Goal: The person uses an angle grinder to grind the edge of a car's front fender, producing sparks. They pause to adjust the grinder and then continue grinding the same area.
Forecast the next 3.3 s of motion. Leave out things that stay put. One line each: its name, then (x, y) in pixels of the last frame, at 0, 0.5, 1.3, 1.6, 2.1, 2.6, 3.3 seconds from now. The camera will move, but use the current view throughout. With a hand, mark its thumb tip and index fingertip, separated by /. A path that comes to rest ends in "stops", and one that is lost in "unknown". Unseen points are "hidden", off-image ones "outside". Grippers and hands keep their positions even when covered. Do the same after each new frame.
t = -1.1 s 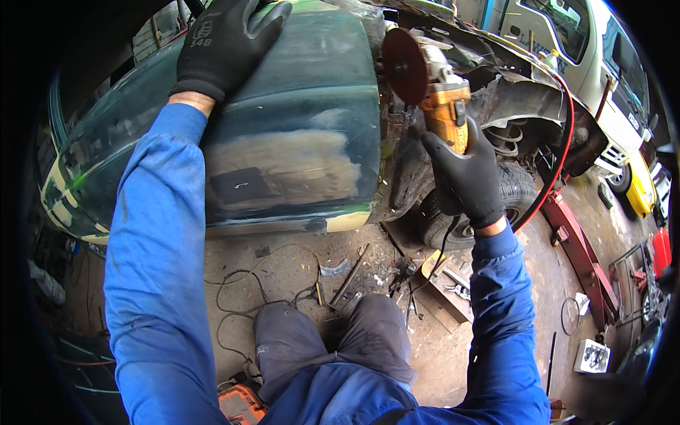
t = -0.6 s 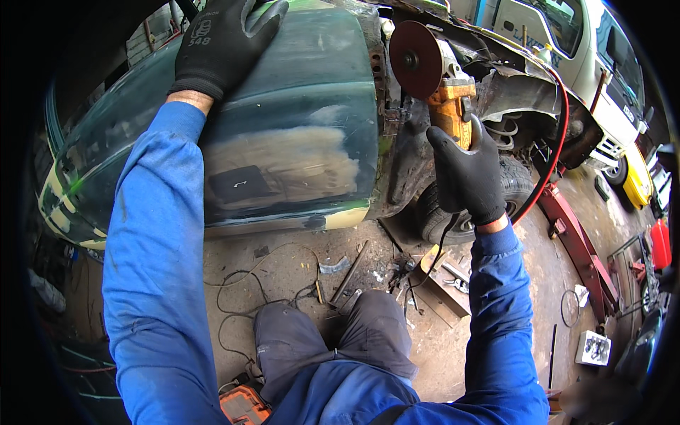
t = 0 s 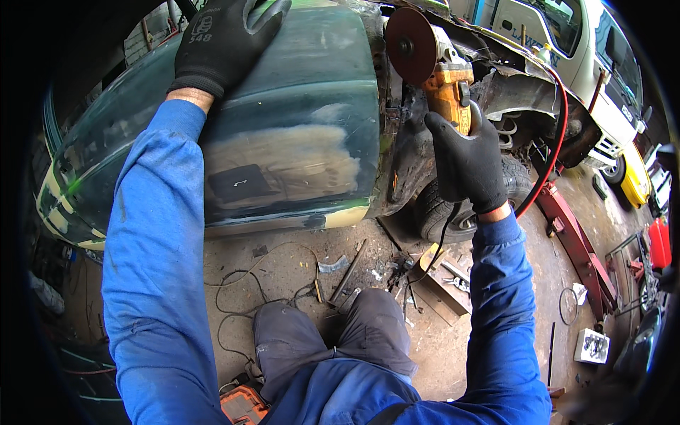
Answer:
yellow angle grinder: (444, 74) (444, 70) (444, 73) (445, 74) (444, 82) (458, 89) (437, 89)
right hand: (431, 122)/(435, 110) (431, 117)/(439, 107) (431, 118)/(441, 107) (431, 120)/(444, 106) (429, 127)/(440, 113) (439, 133)/(447, 118) (424, 131)/(436, 114)

